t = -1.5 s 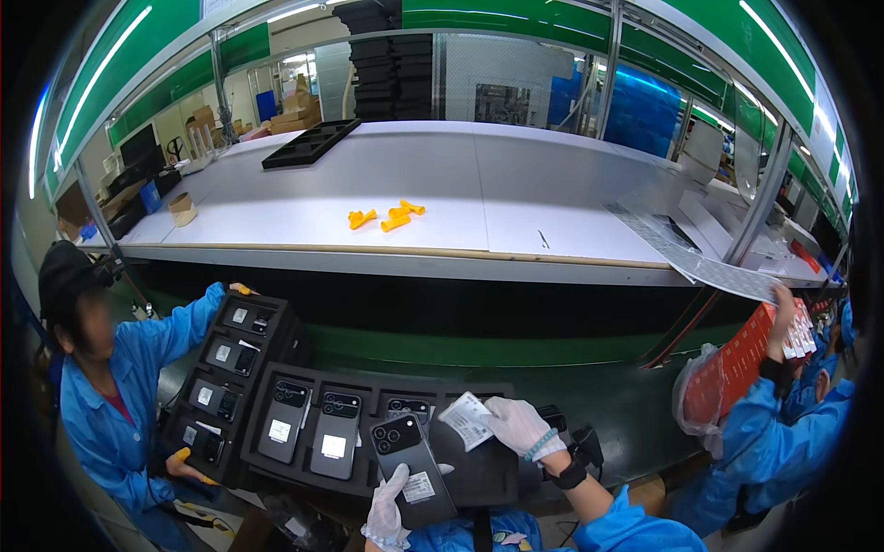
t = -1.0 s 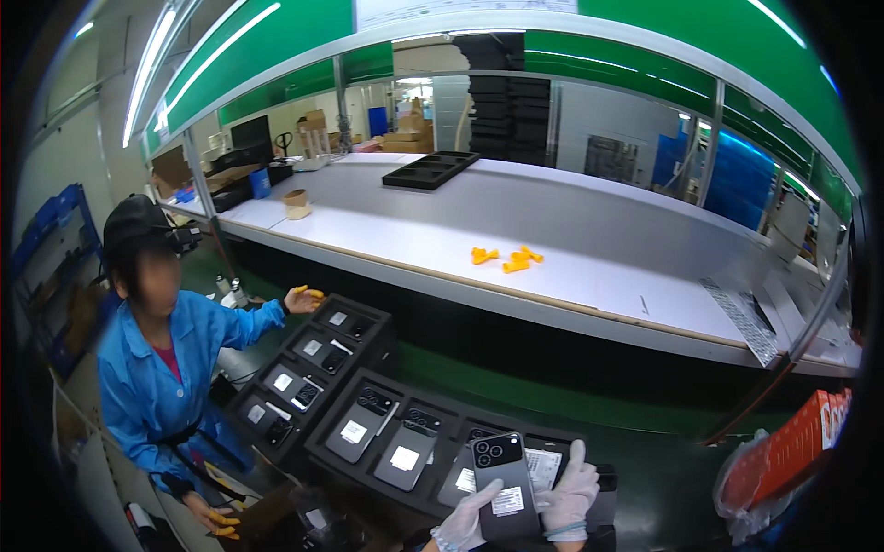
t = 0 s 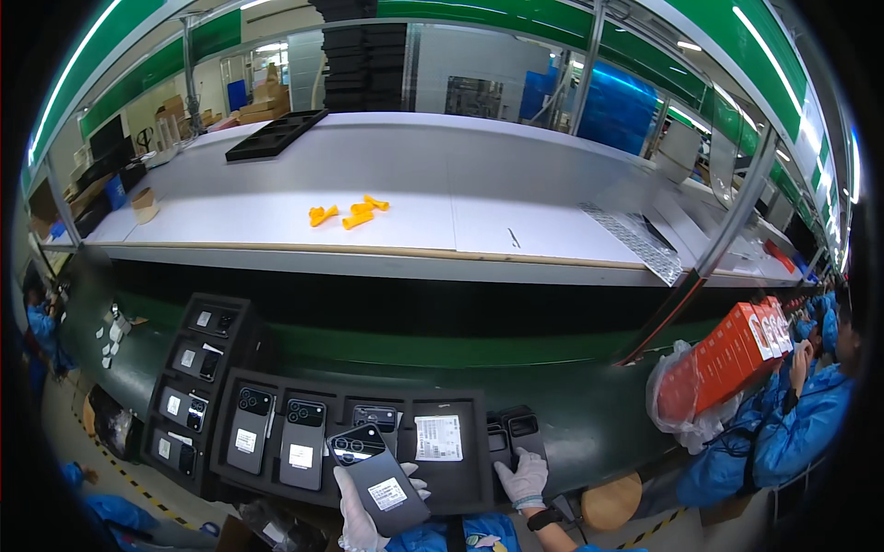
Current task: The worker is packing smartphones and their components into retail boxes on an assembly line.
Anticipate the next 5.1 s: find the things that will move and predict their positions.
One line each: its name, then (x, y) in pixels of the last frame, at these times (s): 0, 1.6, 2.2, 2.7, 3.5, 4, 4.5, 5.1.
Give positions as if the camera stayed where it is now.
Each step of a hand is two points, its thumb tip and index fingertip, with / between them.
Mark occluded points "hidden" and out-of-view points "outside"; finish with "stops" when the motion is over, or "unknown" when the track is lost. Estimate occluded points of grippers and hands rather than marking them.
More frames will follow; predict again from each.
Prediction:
dark smartphone with 7C WAVE screen film: (378, 477) (319, 486) (257, 481) (256, 487) (277, 469) (263, 471) (302, 475) (300, 489)
dark translucent phone case: (525, 436) (349, 466) (333, 463) (338, 470) (340, 458) (320, 465) (335, 473) (342, 480)
left hand: (330, 470)/(396, 460) (329, 488)/(380, 478) (319, 498)/(366, 487) (312, 499)/(354, 488) (334, 490)/(326, 474) (301, 487)/(306, 482) (326, 489)/(321, 484) (335, 507)/(338, 475)
right hand: (500, 464)/(521, 447) (332, 509)/(325, 459) (310, 524)/(294, 469) (300, 537)/(286, 467) (385, 483)/(387, 462) (356, 516)/(355, 488) (385, 494)/(374, 496) (391, 488)/(382, 468)

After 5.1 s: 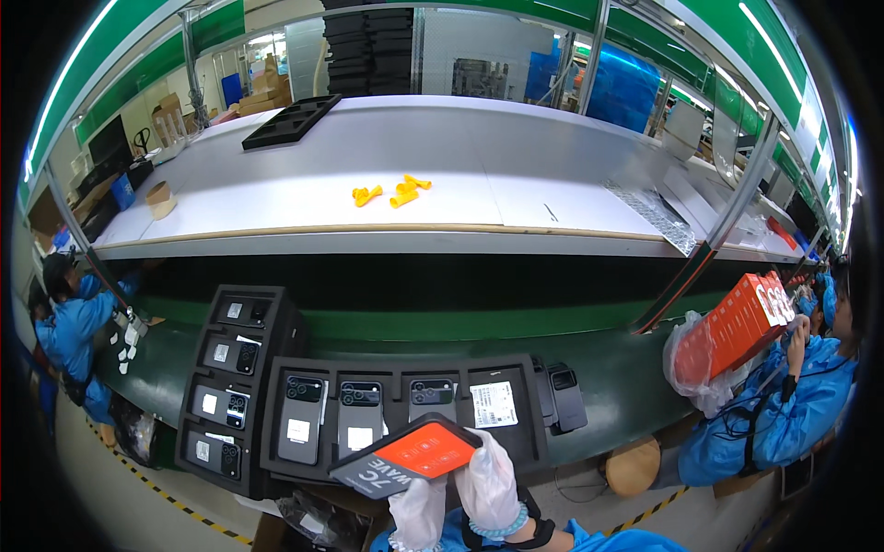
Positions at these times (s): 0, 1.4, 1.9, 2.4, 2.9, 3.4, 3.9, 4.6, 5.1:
dark smartphone with 7C WAVE screen film: (407, 457) (438, 496) (515, 417) (500, 408) stops
dark smartphone with 7C WAVE screen film: (432, 399) (432, 399) (432, 399) (432, 399) (412, 417) (452, 412) (449, 410) (431, 422) (440, 414)
dark translucent phone case: (407, 453) hidden (516, 420) hidden hidden hidden hidden hidden hidden
dark translucent phone case: (568, 397) (568, 397) (568, 397) (568, 397) (568, 397) (530, 391) (461, 406) (433, 426) (443, 417)
left hand: (412, 479)/(407, 446) (407, 484)/(406, 465) (459, 443)/(415, 412) (451, 432)/(416, 408) (393, 439)/(395, 424) (422, 441)/(424, 424) (442, 449)/(452, 435) (387, 420)/(444, 404) (478, 462)/(451, 436)
right hand: (475, 446)/(458, 430) (478, 462)/(469, 453) (541, 445)/(538, 425) (589, 410)/(565, 430) (554, 427)/(576, 388) (527, 439)/(542, 389) (459, 478)/(467, 419) (433, 489)/(441, 431) (507, 434)/(496, 422)

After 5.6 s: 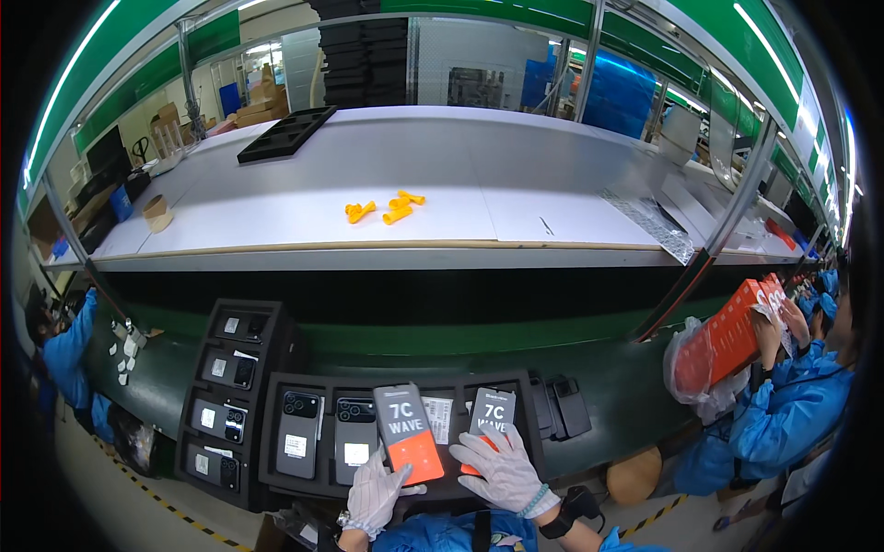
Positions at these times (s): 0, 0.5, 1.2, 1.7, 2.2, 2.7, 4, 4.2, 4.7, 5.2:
dark smartphone with 7C WAVE screen film: (355, 439) (355, 439) (358, 434) (356, 443) (394, 445) (391, 442) (414, 442) (397, 448) (348, 436) (356, 439)
dark translucent phone case: (570, 406) (570, 406) (592, 373) (443, 437) (401, 441) (403, 436) (422, 439) (405, 444) (354, 435) hidden
left hand: (413, 466)/(401, 452) (378, 441)/(355, 429) (373, 443)/(344, 426) (340, 438)/(377, 419) (407, 478)/(395, 450) (412, 480)/(404, 449) (450, 467)/(429, 444) (460, 477)/(426, 449) (360, 463)/(350, 452) (309, 443)/(285, 432)
right hand: (466, 478)/(460, 451) (564, 407)/(570, 392) (577, 400)/(602, 363) (463, 492)/(464, 433) (415, 501)/(416, 440) (412, 503)/(412, 440) (491, 458)/(487, 437) (472, 453)/(477, 431) (521, 427)/(509, 415) (541, 416)/(558, 388)

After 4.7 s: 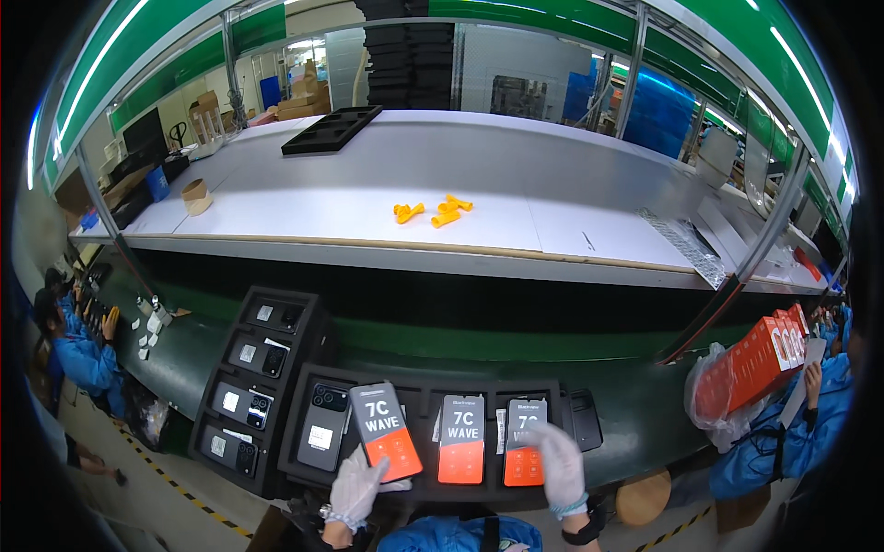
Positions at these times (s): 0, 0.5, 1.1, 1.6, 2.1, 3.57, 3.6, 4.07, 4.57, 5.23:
dark smartphone with 7C WAVE screen film: (323, 426) (323, 426) (323, 426) (322, 426) (380, 455) (468, 433) (468, 433) (442, 434) (436, 439) (419, 447)
dark translucent phone case: (586, 420) (586, 420) (586, 420) (580, 408) (595, 403) (470, 438) (470, 437) (443, 438) (440, 443) (414, 451)
left hand: (386, 460)/(376, 447) (335, 435)/(312, 423) (342, 441)/(303, 421) (318, 437)/(307, 421) (365, 456)/(398, 439) (507, 489)/(481, 451) (506, 488)/(480, 451) (480, 486)/(459, 465) (452, 479)/(448, 477) (449, 474)/(442, 484)
right hand: (549, 438)/(539, 425) (563, 430)/(584, 404) (546, 441)/(569, 414) (552, 414)/(577, 389) (584, 436)/(594, 392) (522, 461)/(510, 444) (524, 458)/(508, 443) (507, 452)/(497, 437) (488, 473)/(483, 457) (476, 477)/(463, 484)

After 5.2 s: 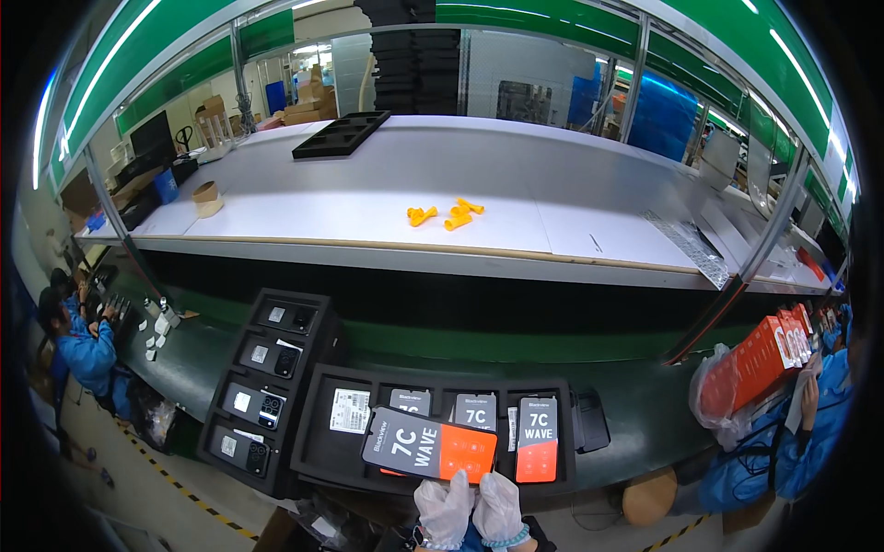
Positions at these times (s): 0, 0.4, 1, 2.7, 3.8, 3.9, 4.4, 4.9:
dark smartphone with 7C WAVE screen film: (430, 446) (361, 431) (346, 423) hidden hidden hidden hidden hidden
black foam tray: (262, 388) (262, 388) (262, 388) (401, 430) (434, 434) stops
dark smartphone with 7C WAVE screen film: (286, 316) (286, 316) (286, 316) (503, 447) (550, 427) stops
dark smartphone with white sticker: (269, 356) (269, 356) (269, 356) (426, 438) (470, 428) stops
dark smartphone with white sticker: (253, 404) (253, 404) (253, 404) (353, 421) (401, 431) stops
dark smartphone with white sticker: (239, 450) (239, 450) (239, 450) (293, 403) (335, 423) stops
dark translucent phone case: (430, 446) (361, 431) hidden hidden hidden hidden hidden hidden
dark translucent phone case: hidden hidden hidden hidden (588, 413) (588, 413) (588, 413) (602, 403)
left hand: (460, 472)/(453, 482) (381, 459)/(372, 454) (271, 410)/(258, 401) (404, 478)/(412, 475) (488, 441)/(473, 425) (536, 454)/(514, 425) (555, 450)/(503, 418) (544, 448)/(534, 423)
right hand: (487, 474)/(474, 482) (463, 479)/(446, 480) (457, 455)/(439, 466) (533, 396)/(534, 372) (581, 431)/(599, 410) (554, 435)/(570, 412) (543, 435)/(574, 405) (600, 418)/(612, 389)

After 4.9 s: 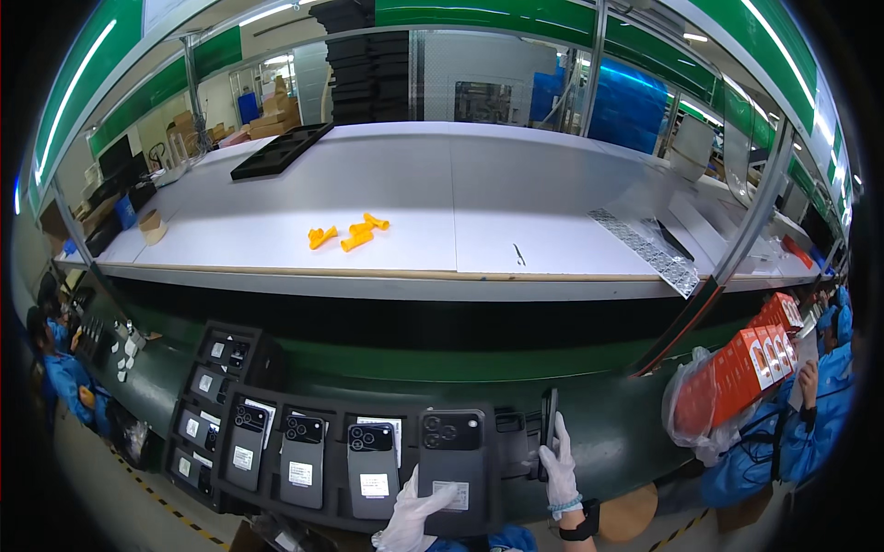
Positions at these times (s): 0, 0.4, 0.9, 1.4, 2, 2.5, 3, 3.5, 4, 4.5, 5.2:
dark smartphone with 7C WAVE screen film: (453, 471) (404, 473) (392, 462) (366, 453) hidden hidden hidden (437, 466) (452, 467) (464, 468) (464, 468)
dark translucent phone case: (548, 431) (509, 452) (377, 454) (371, 451) hidden hidden hidden (437, 469) (449, 470) hidden hidden
left hand: (452, 491)/(447, 460) (413, 493)/(434, 475) (398, 517)/(385, 485) (402, 497)/(398, 466) (423, 497)/(408, 471) (419, 495)/(404, 474) (372, 456)/(366, 445) (426, 461)/(412, 463) (427, 499)/(410, 483) (400, 483)/(351, 454) (366, 476)/(361, 457)
right hand: (542, 450)/(559, 417) (495, 498)/(511, 443) (368, 531)/(384, 470) (369, 547)/(380, 484) (504, 510)/(503, 492) (455, 517)/(441, 513) (497, 523)/(481, 499) (546, 463)/(553, 452) (494, 455)/(516, 431) (495, 453)/(522, 424) (512, 438)/(547, 413)

